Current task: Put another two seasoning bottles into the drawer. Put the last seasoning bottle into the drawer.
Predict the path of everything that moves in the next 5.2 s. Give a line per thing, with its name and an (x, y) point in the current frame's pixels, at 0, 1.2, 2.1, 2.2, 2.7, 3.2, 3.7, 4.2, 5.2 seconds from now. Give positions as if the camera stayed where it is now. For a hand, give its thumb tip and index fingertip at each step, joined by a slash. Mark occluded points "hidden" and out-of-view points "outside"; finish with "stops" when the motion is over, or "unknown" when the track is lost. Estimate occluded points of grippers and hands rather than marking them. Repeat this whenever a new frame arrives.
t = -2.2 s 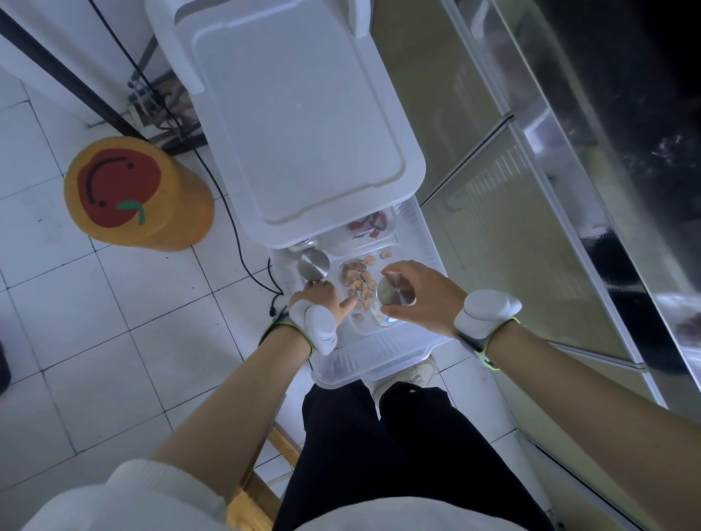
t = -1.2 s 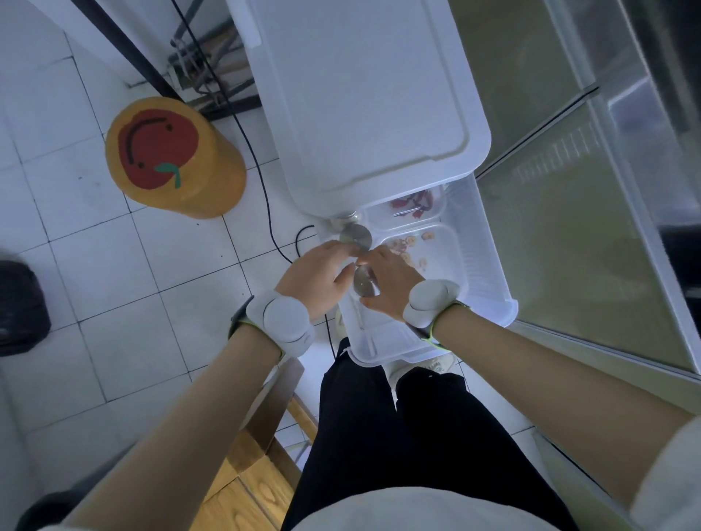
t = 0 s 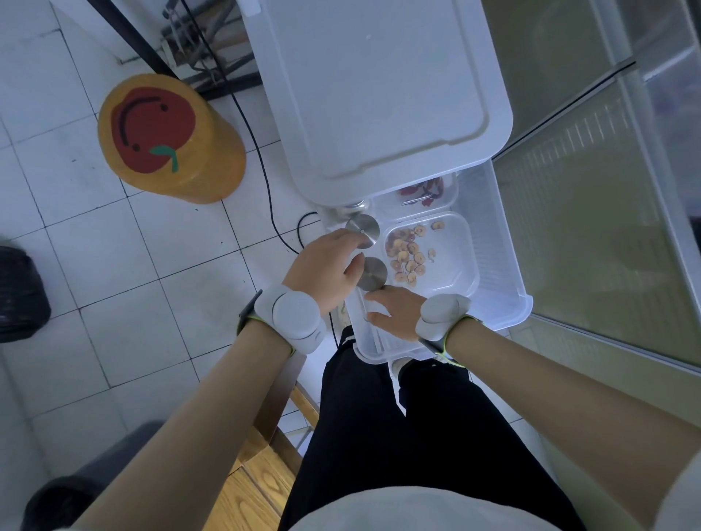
white seasoning bottle with steel lid: hidden hidden hidden hidden outside outside hidden hidden (443, 315)
left hand: (357, 251)/(368, 236) (388, 258)/(392, 241) outside outside outside outside outside outside (382, 257)/(380, 256)
right hand: (365, 313)/(365, 293) (416, 299)/(411, 282) outside outside outside outside outside outside (409, 304)/(407, 258)

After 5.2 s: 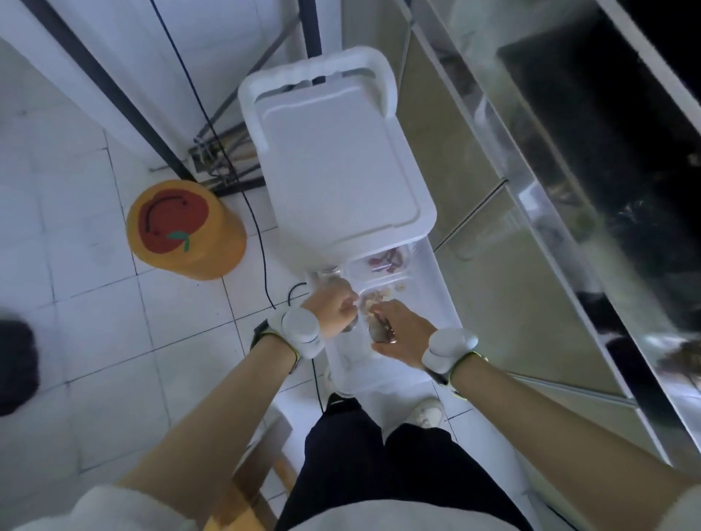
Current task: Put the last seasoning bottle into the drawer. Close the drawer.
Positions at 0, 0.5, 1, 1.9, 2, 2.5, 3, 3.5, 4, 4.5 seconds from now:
white seasoning bottle with steel lid: (380, 328) (349, 338) (345, 337) (344, 334) (345, 334) (371, 331) (371, 331) (371, 331) (371, 331) hidden
upper translucent plastic drawer: (389, 312) (389, 312) (389, 312) (389, 312) (389, 312) (389, 312) (389, 312) (387, 316) (388, 300) (381, 260)
left hand: (350, 303)/(350, 304) (345, 311)/(347, 317) (342, 313)/(344, 322) (340, 317)/(347, 312) (341, 315)/(347, 309) (351, 279)/(358, 262) (358, 269)/(358, 234) (353, 269)/(357, 236) stops
right hand: (372, 342)/(371, 307) (355, 354)/(353, 322) (353, 353)/(357, 327) (351, 360)/(357, 328) (352, 353)/(359, 326) (407, 334)/(400, 332) (437, 356)/(431, 378) (427, 347)/(422, 364) (426, 328)/(430, 339) (394, 274)/(389, 274)

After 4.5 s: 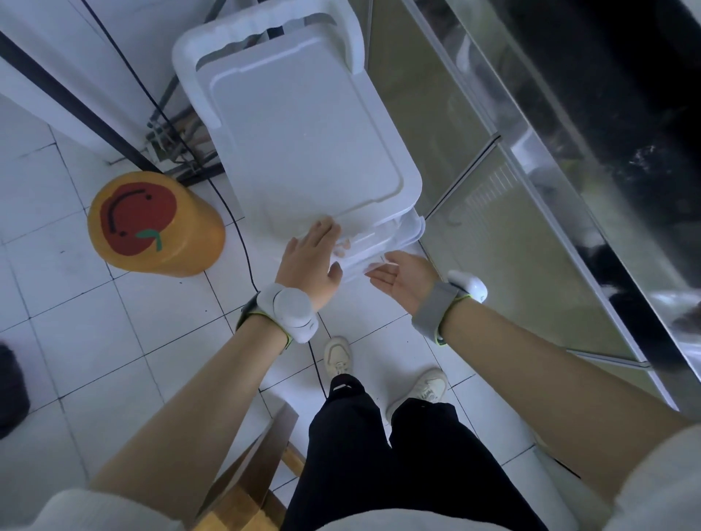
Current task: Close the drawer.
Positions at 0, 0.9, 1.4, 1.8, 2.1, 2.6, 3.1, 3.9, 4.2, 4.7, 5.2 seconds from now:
lower translucent plastic drawer: hidden (355, 257) (355, 257) (365, 247) (368, 262) (369, 273) (369, 282) (372, 310) (370, 312) (374, 320) (374, 320)
left hand: (332, 258)/(335, 221) (328, 276)/(328, 230) (333, 264)/(328, 226) (333, 263)/(331, 226) (334, 263)/(330, 225) (333, 267)/(330, 226) (336, 276)/(332, 235) (340, 278)/(332, 234) (340, 282)/(332, 235) (368, 309)/(379, 272) (444, 302)/(448, 270)
right hand: (382, 259)/(377, 259) (381, 261)/(374, 260) (358, 255)/(356, 258) (357, 255)/(356, 255) (368, 278)/(370, 288) (376, 292)/(377, 301) (376, 305)/(375, 313) (388, 348)/(387, 354) (396, 352)/(392, 358) (433, 348)/(429, 355) (504, 320)/(489, 318)

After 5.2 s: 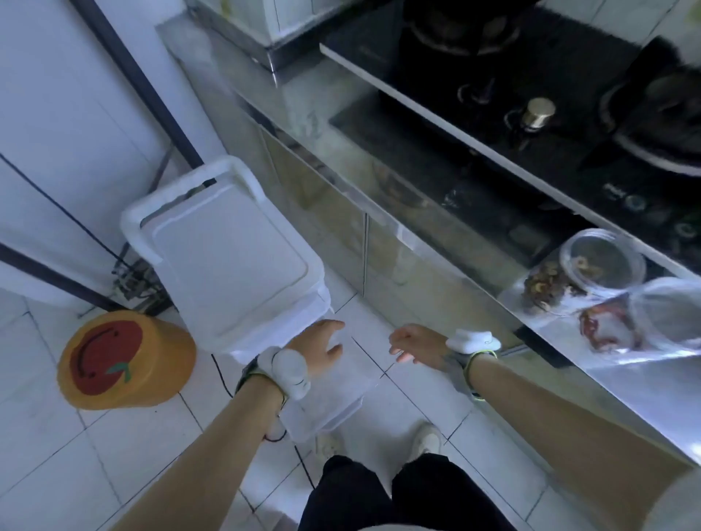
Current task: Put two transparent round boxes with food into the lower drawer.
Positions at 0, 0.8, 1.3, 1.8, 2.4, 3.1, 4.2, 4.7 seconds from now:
transparent round box of brown food: (597, 266) (597, 266) (597, 266) (600, 271) (519, 247) (342, 286) (303, 368) (303, 371)
transparent round box of red chilies: (663, 317) (663, 317) (663, 317) (664, 317) (576, 290) (387, 309) (331, 374) (325, 372)
left hand: (339, 341)/(341, 316) (568, 265)/(569, 219) (601, 295)/(604, 219) (600, 296)/(599, 231) (534, 267)/(517, 204) (363, 300)/(338, 250) (311, 381)/(290, 349) (314, 384)/(290, 359)
right hand: (395, 342)/(389, 346) (610, 263)/(605, 247) (608, 306)/(641, 263) (600, 322)/(632, 265) (538, 297)/(553, 236) (369, 318)/(368, 260) (323, 386)/(326, 342) (318, 386)/(320, 349)

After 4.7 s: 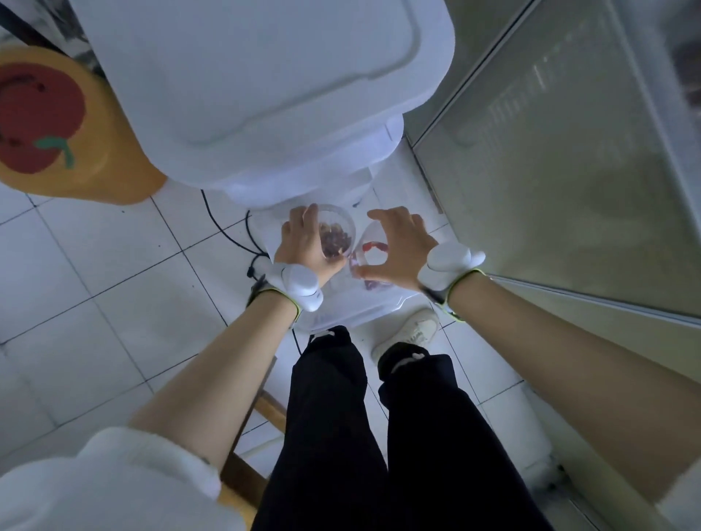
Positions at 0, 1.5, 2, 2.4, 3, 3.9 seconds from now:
lower translucent plastic drawer: (345, 263) (345, 263) (345, 263) (345, 263) (350, 257) (344, 219)
transparent round box of brown food: (332, 234) (328, 193) (328, 193) (328, 193) (328, 193) hidden
transparent round box of red chilies: (376, 255) (345, 238) (348, 246) stops
left hand: (344, 257)/(314, 209) (329, 232)/(305, 215) (325, 236)/(310, 222) (326, 237)/(320, 215) (323, 218)/(310, 175) (326, 226)/(309, 179)
right hand: (355, 268)/(368, 210) (328, 245)/(349, 197) (358, 240)/(371, 209) (398, 270)/(386, 270) (391, 292)/(393, 303) (376, 240)/(378, 247)

